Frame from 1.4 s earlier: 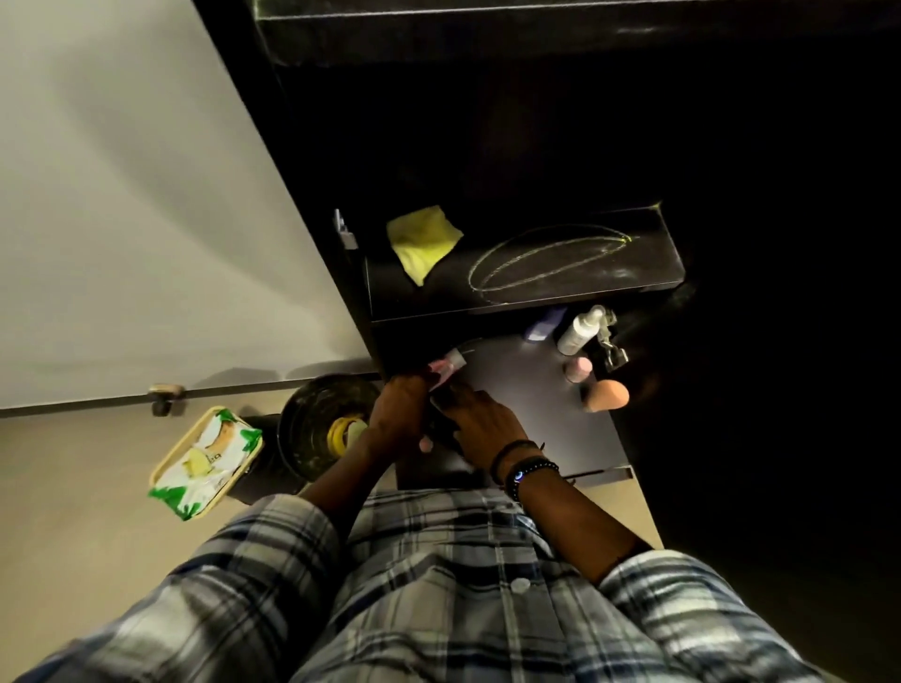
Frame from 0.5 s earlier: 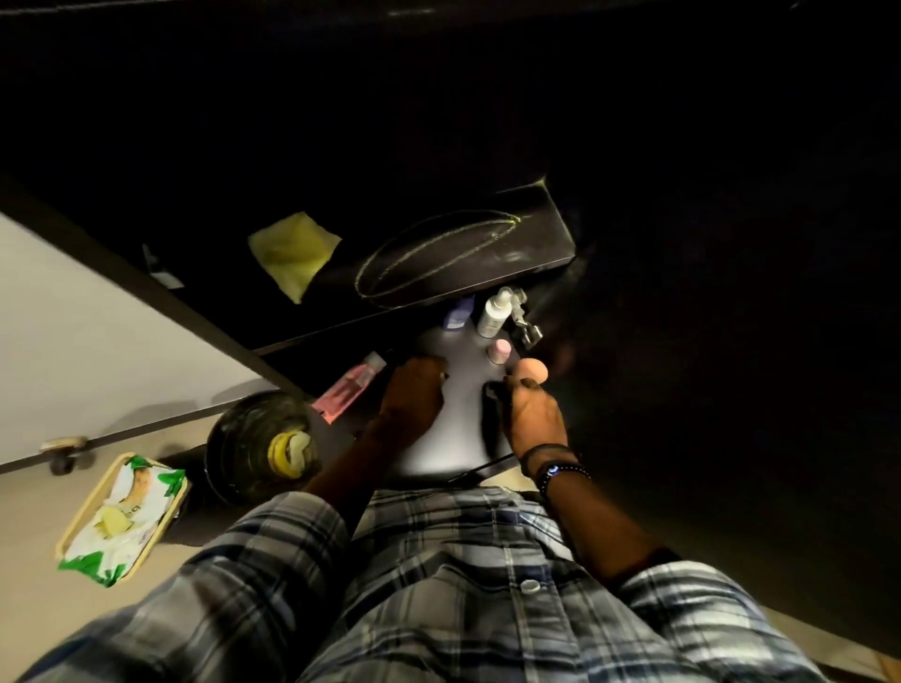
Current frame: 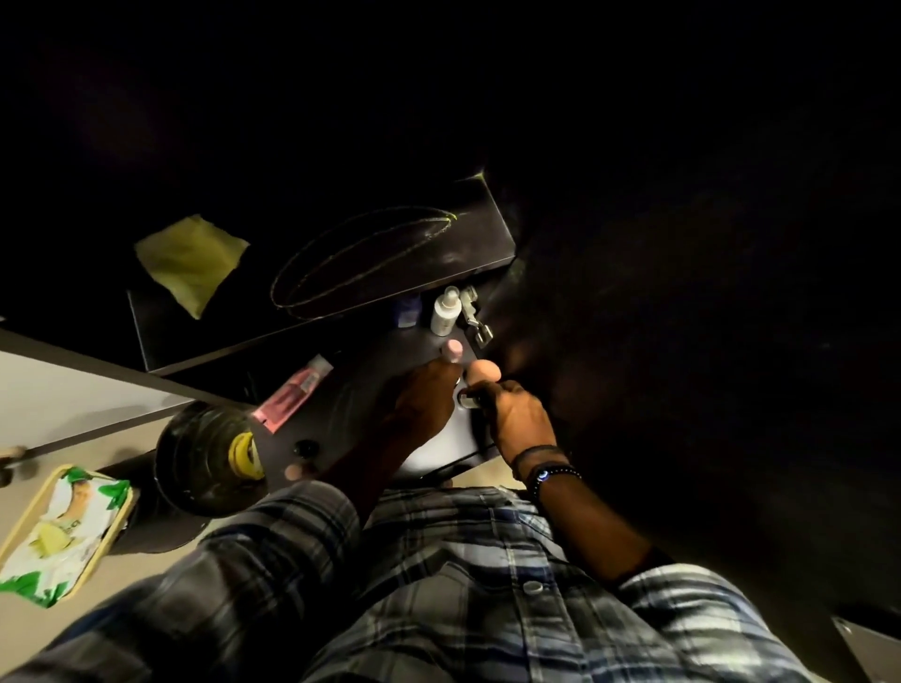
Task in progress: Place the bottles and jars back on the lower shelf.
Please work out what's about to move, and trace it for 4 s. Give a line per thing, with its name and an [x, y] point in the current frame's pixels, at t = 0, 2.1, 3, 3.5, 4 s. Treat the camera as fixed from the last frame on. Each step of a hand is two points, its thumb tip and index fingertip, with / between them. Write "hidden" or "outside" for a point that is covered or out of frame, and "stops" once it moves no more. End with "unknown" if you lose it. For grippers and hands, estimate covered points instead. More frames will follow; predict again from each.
pink tube: [290, 394] [290, 394] [285, 401] [359, 366] [421, 399]
small peach-capped bottle: [296, 470] [401, 409] [451, 396] stops
small black bottle: [306, 451] [440, 422] [469, 422] [467, 425] hidden
left hand: [446, 381]/[453, 366] [391, 423]/[394, 418] [366, 386]/[349, 359] [372, 375]/[356, 372] [416, 390]/[398, 377]
right hand: [499, 409]/[476, 381] [449, 422]/[446, 423] [473, 431]/[467, 421] [468, 431]/[466, 420] [457, 415]/[454, 409]

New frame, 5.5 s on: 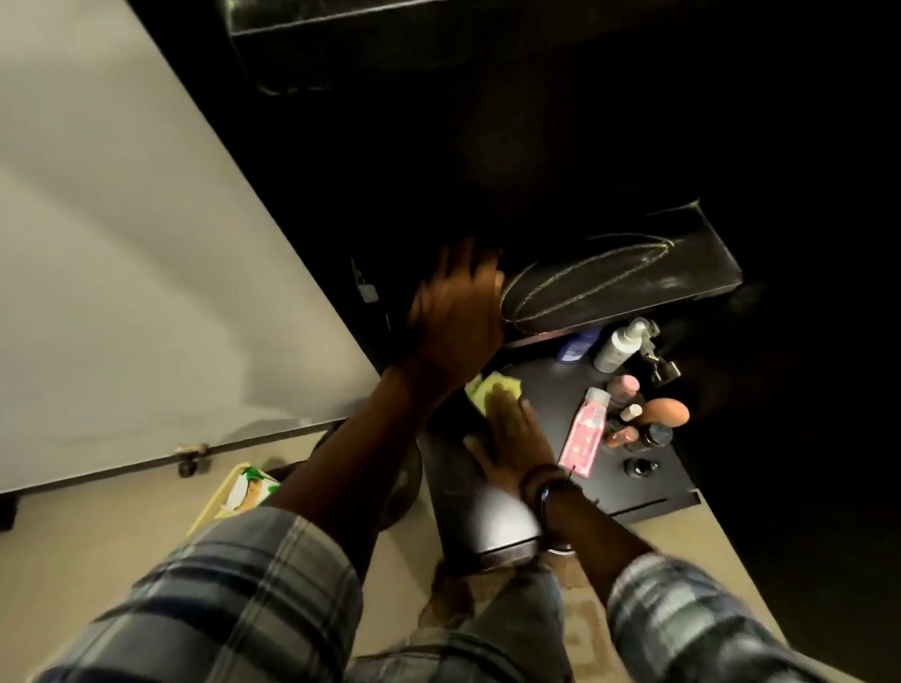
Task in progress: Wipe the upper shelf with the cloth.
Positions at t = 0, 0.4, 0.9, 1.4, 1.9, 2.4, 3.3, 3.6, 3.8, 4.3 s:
yellow cloth: [493, 390] [424, 468] [524, 385] [527, 432] [600, 500] [507, 404] [466, 501] [450, 538] [506, 527] [594, 353]
left hand: [483, 295]/[482, 269] [485, 288]/[482, 279] [489, 278]/[481, 273] [489, 276]/[483, 262] [492, 278]/[486, 263] [493, 277]/[486, 264] [488, 287]/[485, 280] [486, 284]/[485, 288] [487, 286]/[483, 285] [480, 290]/[479, 259]
right hand: [472, 431]/[494, 406] [412, 532]/[430, 486] [479, 430]/[519, 400] [492, 489]/[528, 448] [565, 555]/[592, 519] [497, 453]/[513, 430] [431, 427]/[428, 406] [463, 598]/[445, 573] [515, 554]/[504, 534] [631, 371]/[615, 345]

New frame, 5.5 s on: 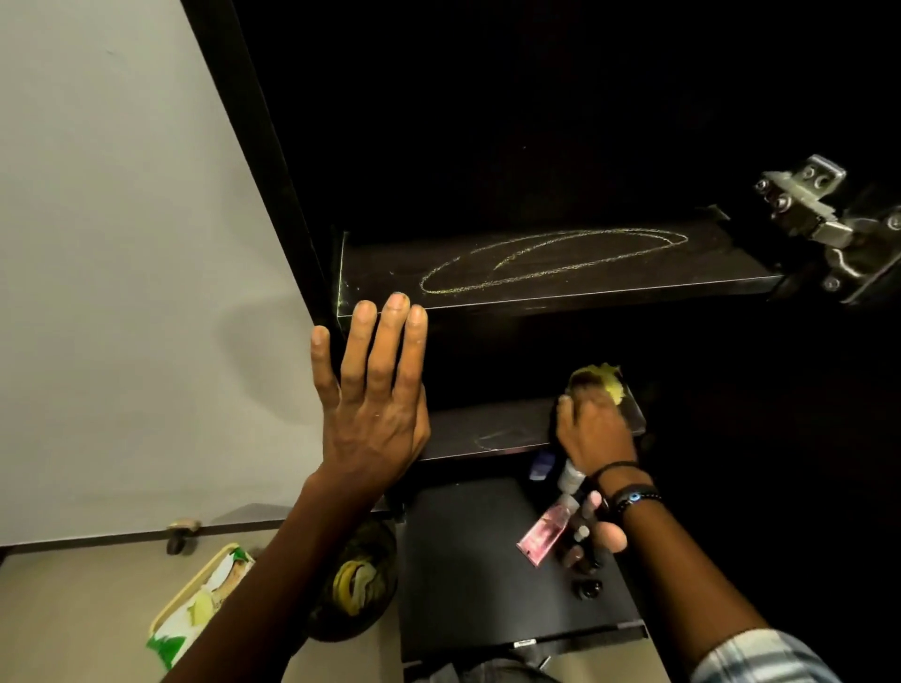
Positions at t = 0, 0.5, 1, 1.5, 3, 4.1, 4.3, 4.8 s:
yellow cloth: [600, 382] [532, 402] [435, 455] [602, 411] [400, 462] [450, 225] [711, 199] [423, 262]
left hand: [407, 365]/[407, 305] [409, 364]/[414, 310] [411, 364]/[414, 311] [410, 362]/[417, 318] [326, 434]/[345, 350] [348, 273]/[397, 165] [344, 321]/[392, 206] [363, 295]/[406, 200]
right hand: [569, 401]/[575, 406] [511, 437]/[515, 409] [396, 493]/[385, 474] [616, 468]/[592, 436] [424, 480]/[396, 482] [435, 269]/[426, 258] [677, 223]/[664, 236] [393, 328]/[385, 322]

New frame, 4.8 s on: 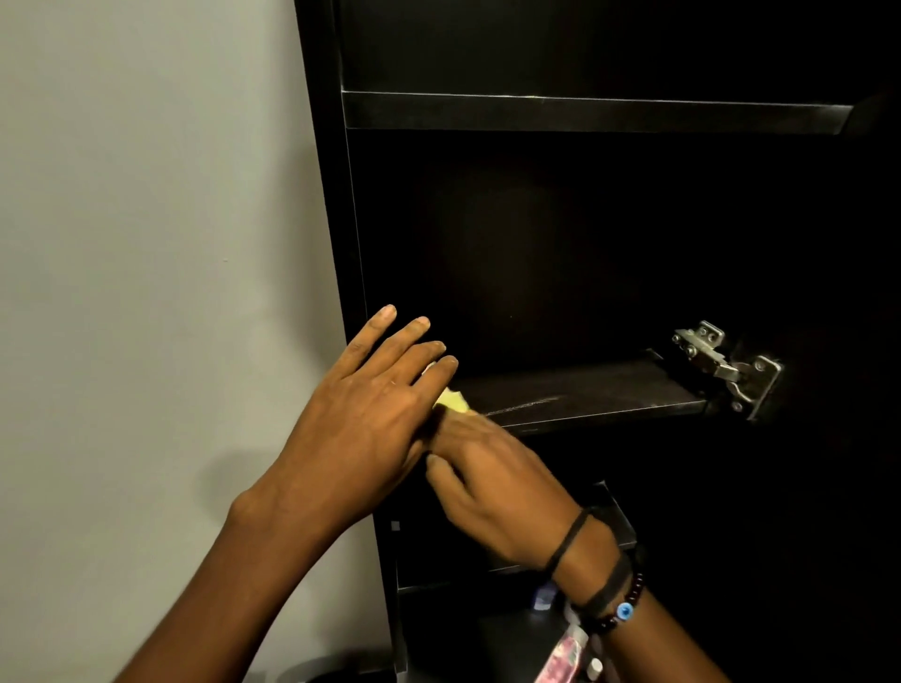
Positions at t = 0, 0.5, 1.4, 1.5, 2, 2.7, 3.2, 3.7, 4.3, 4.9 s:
yellow cloth: [452, 401] [464, 399] [579, 390] [549, 401] [471, 382] [526, 398] outside [388, 45] [644, 77] [464, 36]
left hand: [414, 426]/[442, 361] [424, 419]/[451, 361] [449, 419]/[488, 361] [438, 418]/[480, 357] [432, 401]/[462, 330] [431, 422]/[483, 339] [417, 117]/[486, 42] outside outside outside
right hand: [433, 450]/[423, 446] [476, 441]/[455, 416] [605, 455]/[556, 406] [584, 456]/[530, 404] [482, 407]/[464, 411] [541, 396]/[516, 372] [680, 65]/outside [390, 70]/[376, 83] [666, 67]/[637, 97] [465, 25]/[474, 93]

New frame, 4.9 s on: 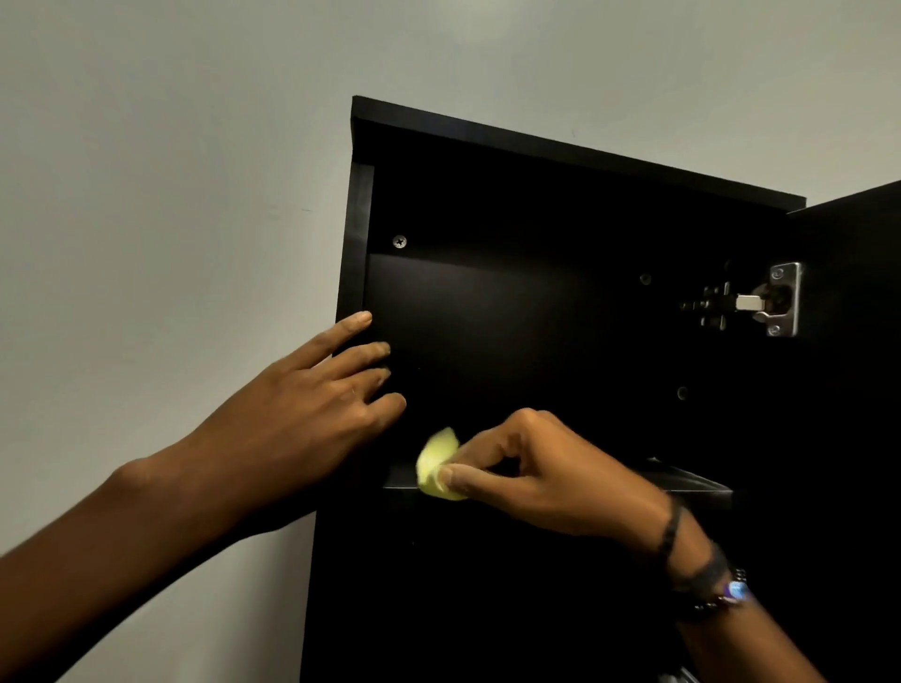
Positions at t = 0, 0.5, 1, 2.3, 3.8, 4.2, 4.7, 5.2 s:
yellow cloth: [439, 465] [466, 491] [579, 479] [663, 463] [653, 452] outside outside outside
left hand: [370, 402]/[376, 393] [373, 420]/[372, 418] [447, 488]/[480, 445] [489, 443]/[526, 409] [527, 542]/[556, 470] outside/[491, 682] outside outside
right hand: [439, 469]/[446, 493] [464, 501]/[435, 470] [591, 501]/[578, 485] [649, 470]/[635, 483] [669, 552]/[656, 481] outside outside outside

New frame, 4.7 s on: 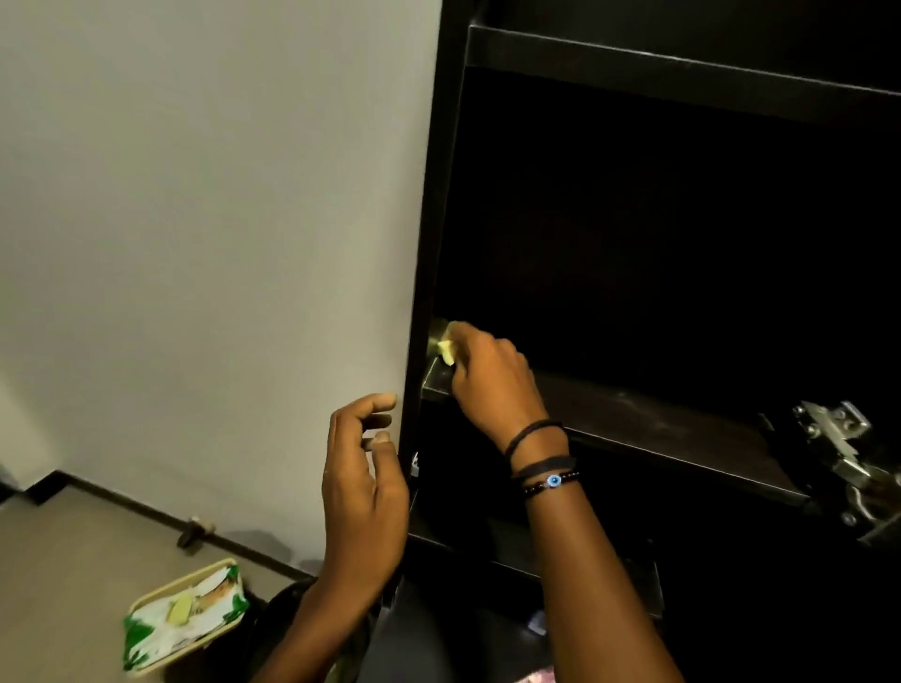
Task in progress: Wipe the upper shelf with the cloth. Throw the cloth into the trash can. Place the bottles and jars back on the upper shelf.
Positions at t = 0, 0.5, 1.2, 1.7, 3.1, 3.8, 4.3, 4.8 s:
yellow cloth: [445, 346] [420, 464] [367, 608] [322, 650] [322, 650] [322, 650] [322, 650] hidden
blue bottle: [538, 621] [538, 621] [538, 621] [538, 621] [546, 615] [541, 614] [488, 640] [431, 548]
white spray bottle: [584, 629] [584, 629] [584, 629] [584, 629] [574, 641] [558, 648] [525, 620] [547, 486]
left hand: [387, 434]/[396, 397] [336, 459]/[345, 432] [210, 619]/[227, 612] [200, 635]/[213, 628] [553, 612]/[539, 608] [544, 630]/[535, 628] [500, 577]/[511, 565] [555, 505]/[557, 477]
right hand: [470, 355]/[448, 331] [384, 452]/[358, 448] [293, 602]/[284, 599] [290, 644]/[311, 612] [581, 639]/[589, 624] [583, 652]/[579, 641] [545, 595]/[545, 594] [571, 431]/[576, 403]

